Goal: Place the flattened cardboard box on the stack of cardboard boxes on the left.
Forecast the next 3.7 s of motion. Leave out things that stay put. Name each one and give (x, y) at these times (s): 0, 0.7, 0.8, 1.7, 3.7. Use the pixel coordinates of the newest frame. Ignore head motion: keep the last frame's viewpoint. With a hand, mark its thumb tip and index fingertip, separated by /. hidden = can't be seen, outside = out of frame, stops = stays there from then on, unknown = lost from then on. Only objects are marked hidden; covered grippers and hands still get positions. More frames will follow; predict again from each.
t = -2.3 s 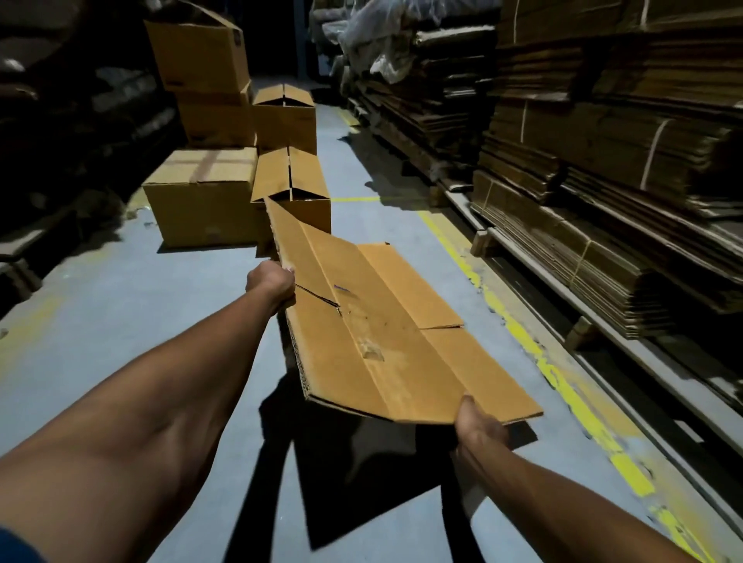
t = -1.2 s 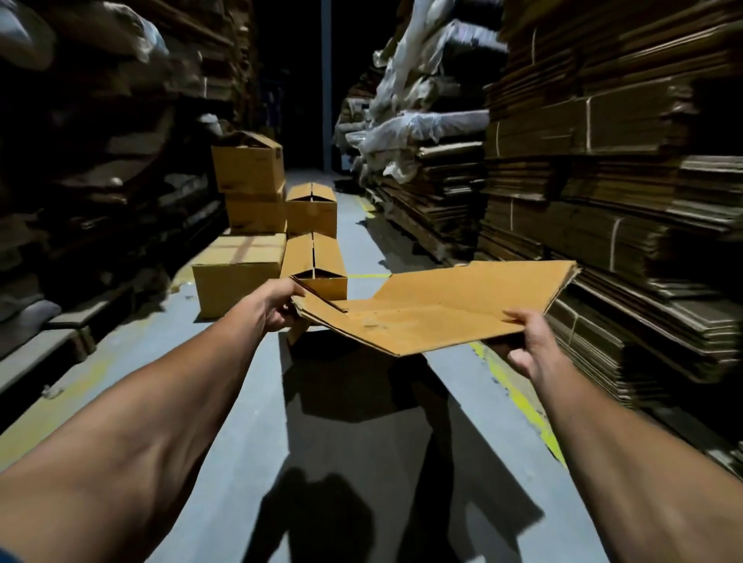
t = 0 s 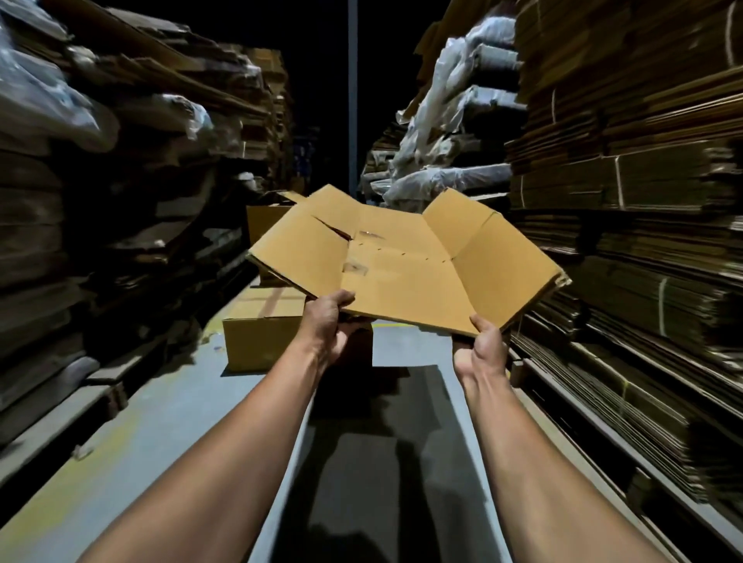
flattened brown cardboard box: (401, 262) outside outside outside outside
left hand: (357, 299)/(359, 293) outside outside outside outside
right hand: (466, 317)/(468, 317) outside/(450, 8) outside outside outside

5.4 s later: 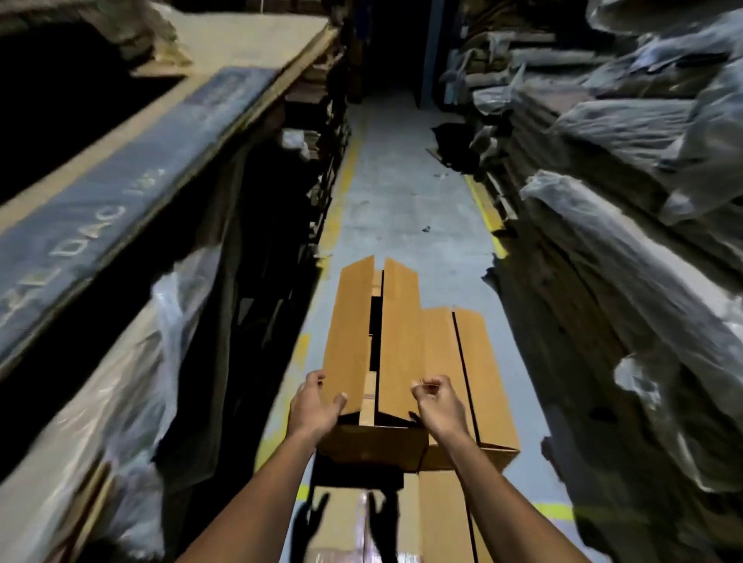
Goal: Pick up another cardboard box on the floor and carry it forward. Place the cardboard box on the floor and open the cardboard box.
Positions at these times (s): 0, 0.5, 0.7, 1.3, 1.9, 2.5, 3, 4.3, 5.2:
brown cardboard box with clear tape: (374, 354) (374, 357) (376, 354) (426, 397) hidden hidden outside outside outside
left hand: (345, 391)/(323, 374) (351, 392)/(318, 385) (352, 389)/(324, 383) (385, 468)/(339, 431) unknown
right hand: (413, 380)/(422, 381) (394, 394)/(428, 392) (398, 395)/(430, 391) (470, 475)/(491, 446) unknown

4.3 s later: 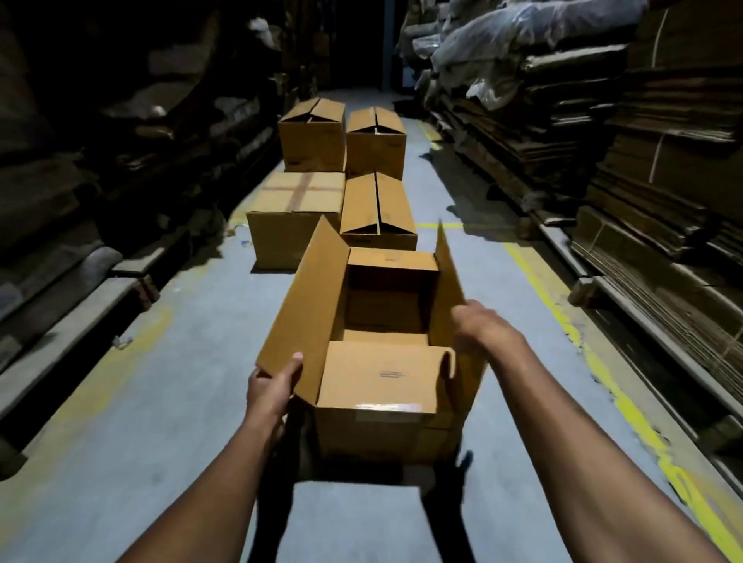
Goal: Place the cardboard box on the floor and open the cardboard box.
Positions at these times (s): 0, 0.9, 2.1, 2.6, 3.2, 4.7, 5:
brown cardboard box with clear tape: (383, 354) (389, 358) (415, 387) (411, 386) (414, 379) (413, 416) (431, 424)
left hand: (300, 350)/(284, 360) (341, 362)/(307, 373) (406, 337)/(401, 317) (407, 309)/(416, 266) (392, 297)/(398, 260) (336, 443)/(322, 434) (342, 430)/(335, 429)
right hand: (467, 343)/(461, 332) (420, 390)/(414, 390) (485, 390)/(487, 341) (470, 404)/(473, 346) (479, 407)/(472, 346) (402, 439)/(413, 426) (324, 500)/(355, 448)

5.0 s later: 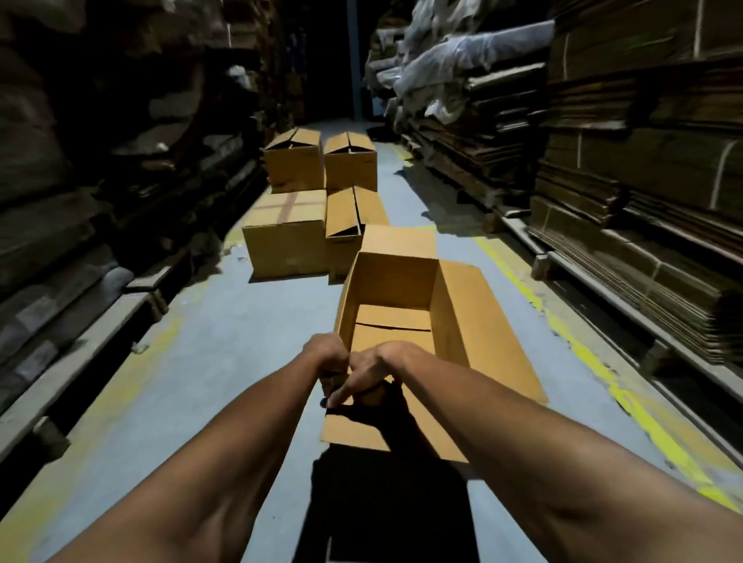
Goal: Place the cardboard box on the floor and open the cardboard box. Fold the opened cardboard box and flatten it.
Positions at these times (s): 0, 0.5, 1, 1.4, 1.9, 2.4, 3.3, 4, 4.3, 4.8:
brown cardboard box with clear tape: (406, 348) (416, 331) (421, 334) (413, 338) (346, 261) (433, 331) (459, 338) (461, 343) (420, 349) (402, 361)
left hand: (340, 363)/(334, 364) (339, 304)/(343, 329) (350, 309)/(338, 338) (354, 320)/(353, 349) (346, 219)/(298, 201) (450, 326)/(407, 295) (448, 310)/(448, 304) (432, 359)/(403, 379) (387, 331)/(357, 355) (391, 366)/(369, 330)
right hand: (329, 398)/(351, 374) (346, 331)/(354, 315) (370, 291)/(377, 290) (378, 304)/(382, 306) (402, 247)/(390, 254) (479, 329)/(469, 340) (455, 303)/(513, 295) (465, 309)/(490, 308) (459, 328)/(466, 338) (392, 352)/(439, 323)

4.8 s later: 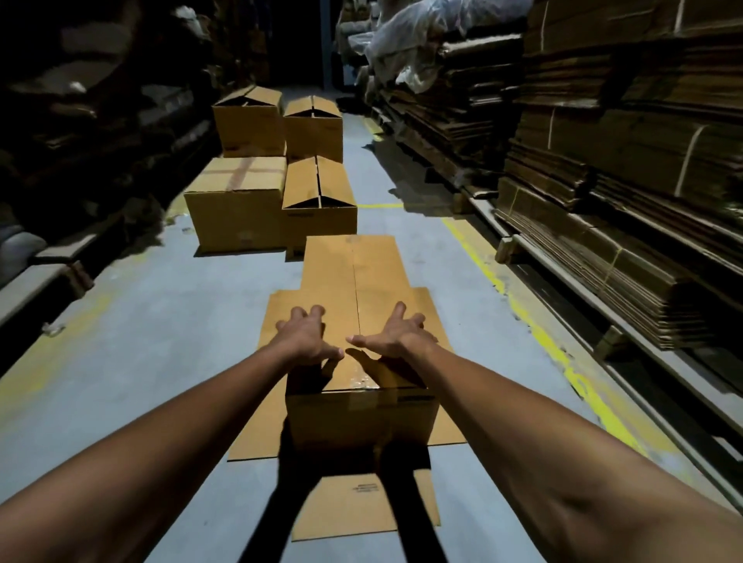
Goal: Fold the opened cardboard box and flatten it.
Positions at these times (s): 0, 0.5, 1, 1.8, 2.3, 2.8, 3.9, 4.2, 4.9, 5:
brown cardboard box with clear tape: (358, 348) (358, 348) (359, 349) (358, 353) (361, 351) (361, 355) (362, 352) (359, 349) (375, 385) (374, 386)
left hand: (344, 353)/(322, 313) (354, 354)/(356, 325) (366, 356)/(364, 358) (367, 381)/(364, 380) (362, 433)/(372, 423) (330, 450)/(359, 408) (358, 361)/(354, 347) (350, 335)/(314, 317) (347, 325)/(315, 320) (347, 319)/(313, 314)
right hand: (346, 338)/(400, 307) (351, 330)/(398, 308) (357, 331)/(398, 304) (359, 344)/(397, 331) (353, 346)/(395, 328) (358, 385)/(389, 330) (357, 344)/(394, 307) (353, 338)/(401, 298) (386, 325)/(421, 297) (386, 316)/(422, 294)

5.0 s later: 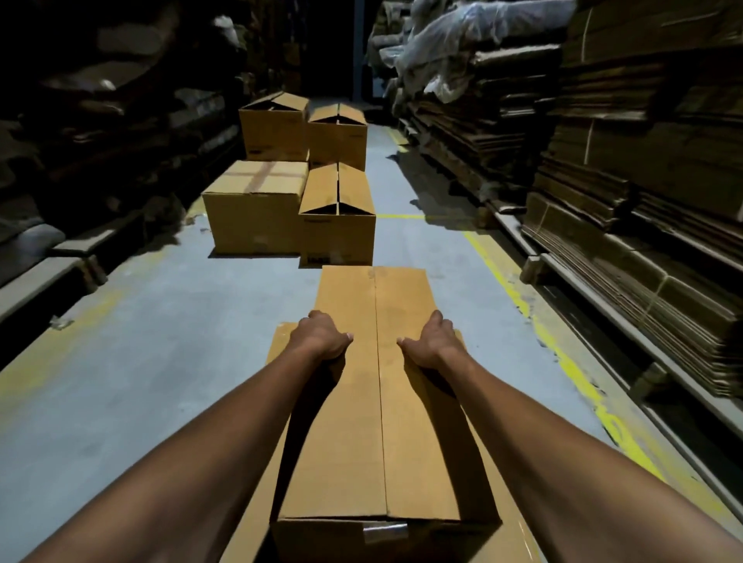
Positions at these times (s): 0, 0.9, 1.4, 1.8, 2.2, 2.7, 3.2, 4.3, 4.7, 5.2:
brown cardboard box with clear tape: (380, 412) (370, 393) (371, 390) (370, 390) (371, 391) (372, 392) (377, 391) (369, 427) (364, 440) (373, 423)
left hand: (354, 336)/(318, 326) (376, 304)/(366, 274) (368, 306)/(361, 269) (378, 288)/(376, 277) (379, 295)/(378, 284) (377, 270)/(374, 271) (376, 255)/(372, 261) (370, 359)/(343, 320) (381, 377)/(332, 338) (277, 337)/(277, 322)
right hand: (398, 335)/(439, 313) (374, 305)/(409, 281) (362, 307)/(401, 283) (366, 305)/(399, 283) (368, 300)/(401, 278) (370, 316)/(401, 280) (370, 319)/(398, 284) (363, 345)/(406, 298) (403, 328)/(414, 337) (479, 362)/(489, 361)

